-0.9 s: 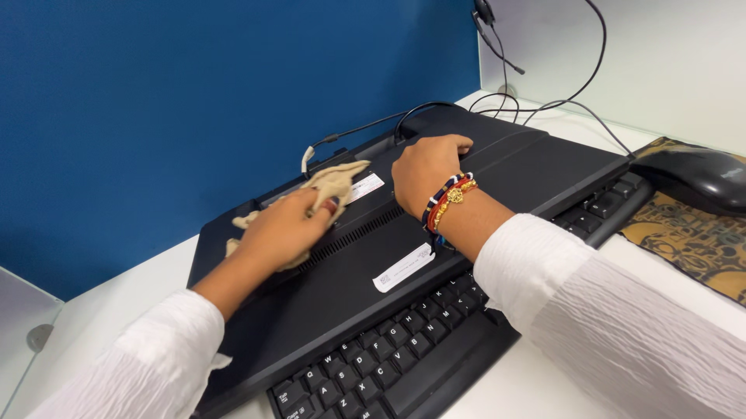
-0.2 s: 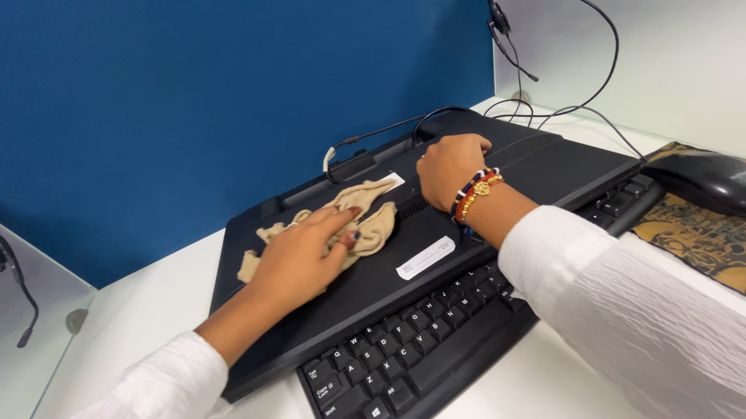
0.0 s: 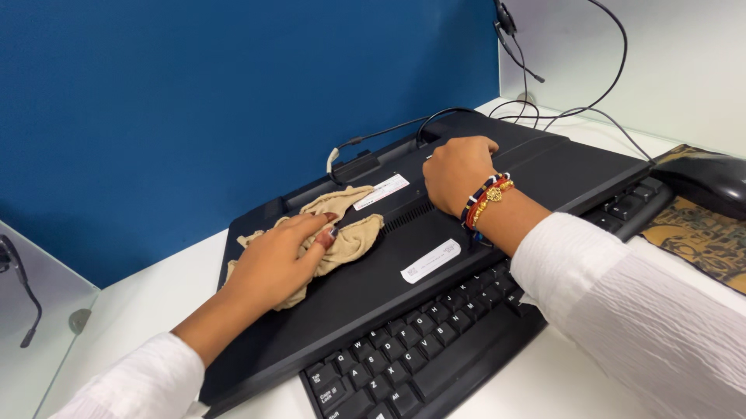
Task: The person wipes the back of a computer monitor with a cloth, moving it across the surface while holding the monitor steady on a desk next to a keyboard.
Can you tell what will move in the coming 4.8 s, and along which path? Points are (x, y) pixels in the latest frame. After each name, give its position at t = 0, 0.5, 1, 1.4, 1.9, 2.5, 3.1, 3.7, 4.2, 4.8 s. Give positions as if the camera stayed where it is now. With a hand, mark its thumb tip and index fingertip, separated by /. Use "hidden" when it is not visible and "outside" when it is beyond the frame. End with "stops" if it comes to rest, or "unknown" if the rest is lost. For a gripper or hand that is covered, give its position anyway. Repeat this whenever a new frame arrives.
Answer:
beige cleaning cloth: (315, 239) (396, 178) (326, 212) (354, 194) (408, 172) (394, 177) (393, 178) (351, 198) (322, 215) (325, 211)
left hand: (333, 233)/(336, 215) (419, 164)/(425, 162) (338, 191)/(341, 186) (381, 176)/(370, 178) (450, 135)/(426, 144) (426, 149)/(418, 155) (416, 155)/(402, 154) (355, 190)/(360, 173) (334, 194)/(327, 193) (333, 191)/(331, 188)

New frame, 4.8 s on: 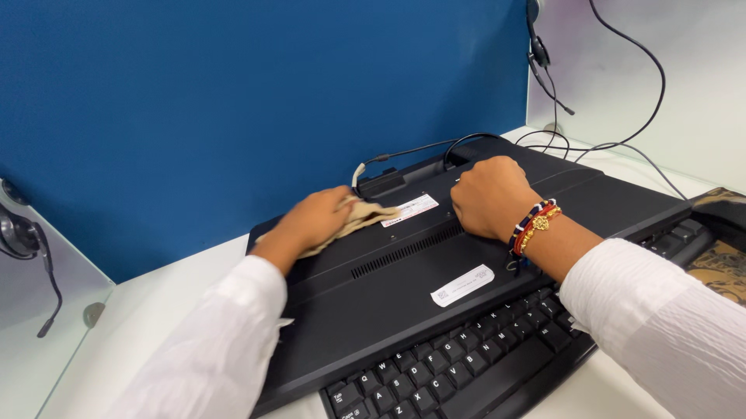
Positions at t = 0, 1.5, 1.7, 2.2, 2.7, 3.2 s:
beige cleaning cloth: (343, 221) (341, 221) (347, 223) (305, 272) (256, 306) (241, 277)
left hand: (353, 202)/(350, 198) (355, 203)/(343, 207) (367, 213)/(359, 204) (320, 297)/(319, 253) (256, 320)/(261, 291) (229, 276)/(228, 259)
right hand: (464, 205)/(482, 207) (467, 206)/(487, 210) (470, 205)/(488, 208) (472, 200)/(493, 207) (475, 196)/(499, 203) (279, 267)/(277, 241)

